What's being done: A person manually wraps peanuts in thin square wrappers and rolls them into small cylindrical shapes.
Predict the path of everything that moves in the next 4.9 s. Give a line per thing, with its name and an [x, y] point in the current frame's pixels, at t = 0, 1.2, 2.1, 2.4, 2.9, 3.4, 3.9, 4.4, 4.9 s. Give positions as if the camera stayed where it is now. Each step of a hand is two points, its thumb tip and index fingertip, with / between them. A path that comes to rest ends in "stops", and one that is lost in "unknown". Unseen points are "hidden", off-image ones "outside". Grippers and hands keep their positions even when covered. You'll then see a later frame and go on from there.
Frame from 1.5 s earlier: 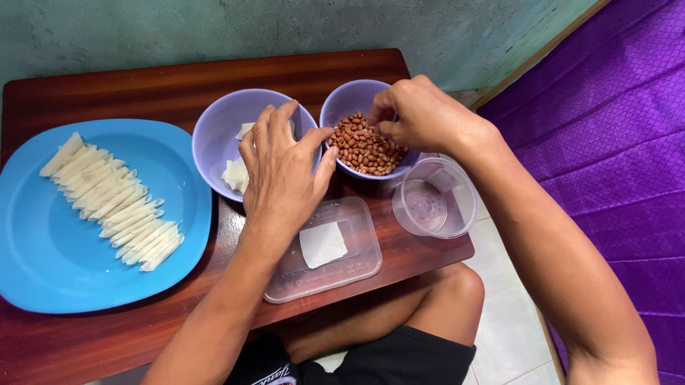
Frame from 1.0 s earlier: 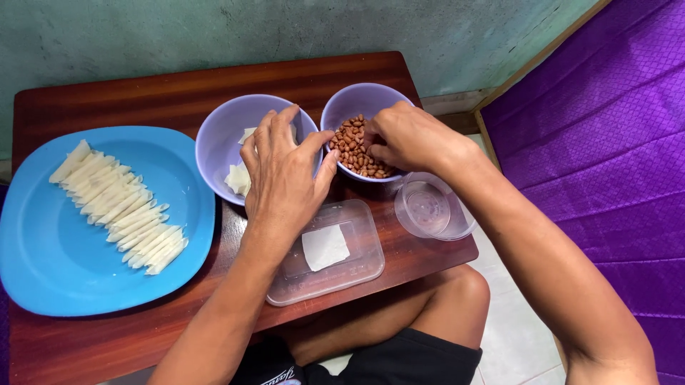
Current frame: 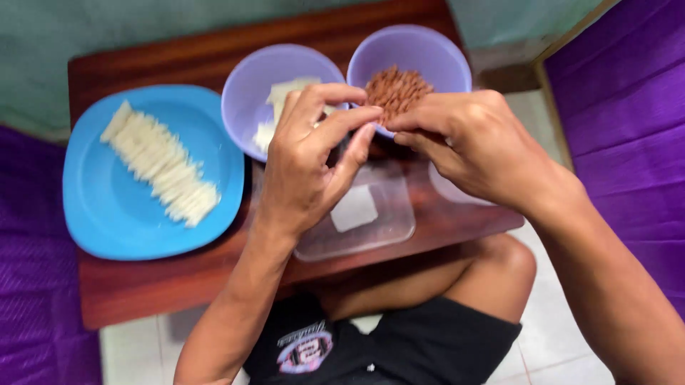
left hand: [371, 130]/[380, 112] [350, 231]/[345, 228] [346, 224]/[343, 225] [346, 226]/[343, 224] [350, 232]/[346, 225] [349, 229]/[347, 227] [352, 228]/[348, 225] [347, 222]/[351, 216] [352, 224]/[349, 222]
right hand: [405, 143]/[394, 128] [353, 218]/[347, 217] [353, 228]/[347, 214] [355, 227]/[350, 219] [354, 220]/[350, 221] [355, 226]/[352, 222] [357, 226]/[355, 222] [359, 222]/[357, 220] [356, 215]/[355, 216]

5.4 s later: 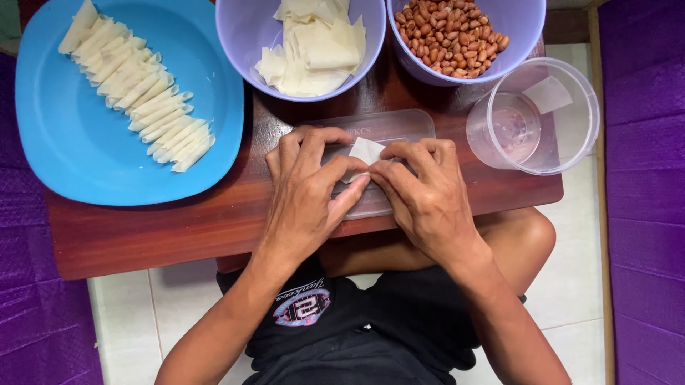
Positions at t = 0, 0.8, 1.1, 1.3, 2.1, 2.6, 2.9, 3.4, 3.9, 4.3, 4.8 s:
thin white square wrapper: [365, 155] [367, 154] [369, 154] [368, 154] [353, 157] [344, 153] [376, 166] [380, 182] [375, 180] [358, 210] [338, 212]
left hand: [369, 178]/[365, 172] [364, 175]/[359, 172] [364, 173]/[359, 170] [363, 172]/[357, 171] [329, 152]/[332, 146] [318, 149]/[328, 142] [366, 186]/[360, 175] [388, 199]/[375, 195] [385, 201]/[375, 198] [380, 234]/[353, 189] [339, 233]/[337, 200]
right hand: [373, 169]/[373, 171] [373, 168]/[372, 170] [371, 164]/[369, 166] [371, 164]/[369, 167] [364, 157]/[357, 155] [355, 149]/[349, 148] [381, 176]/[364, 172] [387, 211]/[370, 165] [397, 207]/[377, 185] [371, 219]/[349, 215] [355, 219]/[340, 214]

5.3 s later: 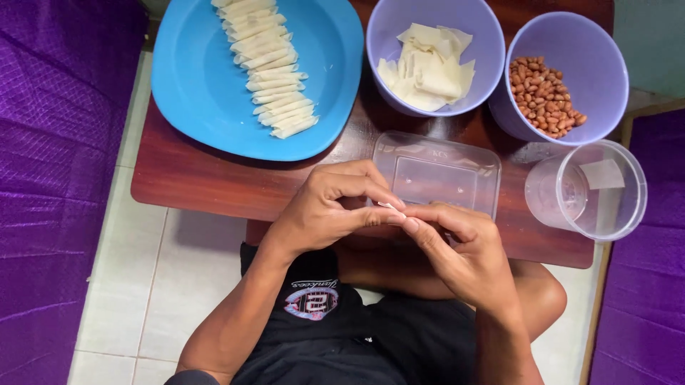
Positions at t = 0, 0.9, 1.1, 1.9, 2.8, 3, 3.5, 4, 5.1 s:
thin white square wrapper: [392, 209] [251, 68] [251, 68] [250, 65] hidden hidden hidden hidden hidden
thin white square wrapper: hidden hidden hidden hidden hidden hidden [487, 171] [478, 206] [485, 198]
left hand: [397, 222]/[400, 208] [245, 78]/[243, 63] [244, 73]/[243, 65] [238, 74]/[234, 65] [426, 102]/[441, 96] [402, 90]/[398, 98] [468, 175]/[469, 170] [485, 198]/[484, 196] [482, 205]/[474, 209]
right hand: [403, 223]/[390, 218] [270, 67]/[261, 56] [269, 68]/[261, 62] [271, 64]/[261, 51] [440, 170]/[441, 151] [445, 161]/[445, 149] [517, 183]/[507, 151] [490, 200]/[497, 178] [478, 202]/[495, 176]

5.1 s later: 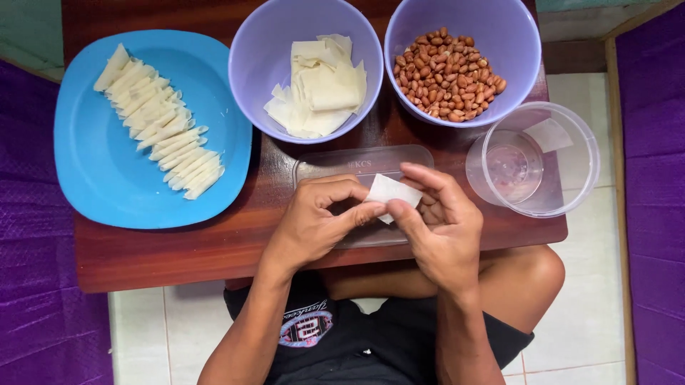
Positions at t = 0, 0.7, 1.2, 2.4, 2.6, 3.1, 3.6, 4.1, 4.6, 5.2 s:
thin white square wrapper: [392, 197] [388, 199] [382, 205] [377, 203] [390, 195] [387, 203] [376, 205] [381, 208] [374, 202] [363, 207]
left hand: [385, 208]/[380, 213] [378, 190]/[375, 209] [382, 201]/[377, 206] [375, 194]/[367, 210] [362, 184]/[378, 185] [387, 203]/[390, 180] [372, 195]/[375, 167] [373, 191]/[381, 167] [363, 187]/[371, 167] [330, 180]/[350, 174]
right hand: [389, 201]/[402, 169] [401, 198]/[407, 177] [398, 200]/[406, 178] [388, 209]/[396, 172] [400, 204]/[408, 171] [392, 208]/[402, 180] [382, 207]/[390, 171] [390, 202]/[385, 205] [389, 207]/[388, 201] [398, 193]/[407, 165]

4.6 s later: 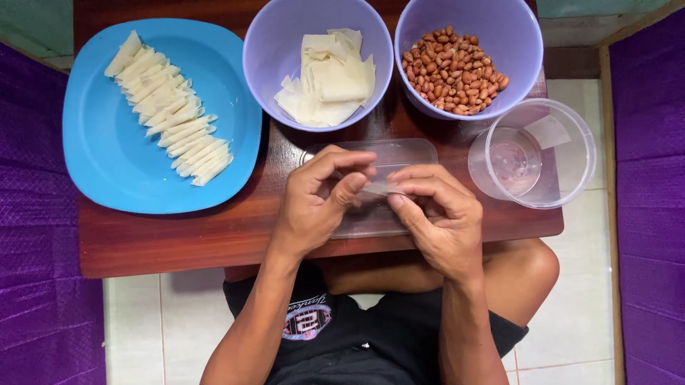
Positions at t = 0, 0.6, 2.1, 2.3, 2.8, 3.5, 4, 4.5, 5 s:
left hand: [369, 175]/[377, 156] [338, 167]/[356, 162] [365, 186]/[368, 174] [404, 68]/[405, 50] [411, 48]/[407, 32] [411, 54]/[405, 42] [410, 54]/[404, 40] [425, 36]/[430, 25] [371, 211]/[371, 201]
right hand: [392, 196]/[392, 191] [403, 181]/[411, 154] [451, 185]/[442, 176] [489, 79]/[481, 49] [448, 49]/[447, 41] [480, 20]/[470, 34] [474, 24]/[466, 26] [468, 82]/[457, 71] [388, 206]/[382, 199]

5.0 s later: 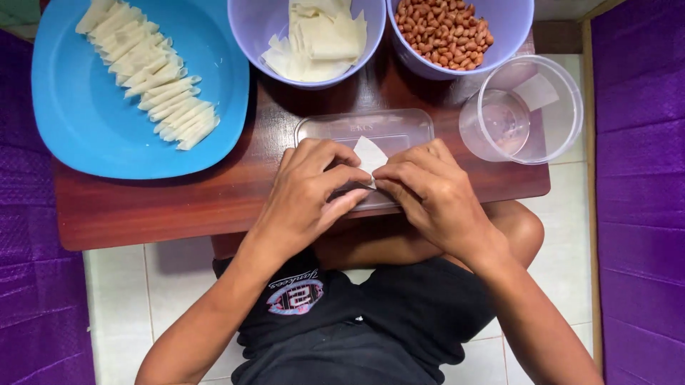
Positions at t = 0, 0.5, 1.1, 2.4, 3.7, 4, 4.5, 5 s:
thin white square wrapper: [369, 159] [365, 157] [365, 157] [359, 159] [355, 156] stops
left hand: [364, 192]/[365, 181] [365, 185]/[361, 181] [365, 185]/[362, 179] [359, 181]/[358, 171] [358, 178]/[353, 175] [356, 179]/[356, 170] [355, 174]/[351, 170] [354, 173]/[351, 164]
right hand: [382, 185]/[377, 178] [381, 174]/[375, 170] [373, 179]/[372, 177] [370, 179]/[369, 176] [364, 174]/[364, 172] [364, 172]/[364, 169] [365, 168]/[364, 168] [363, 165]/[362, 166]

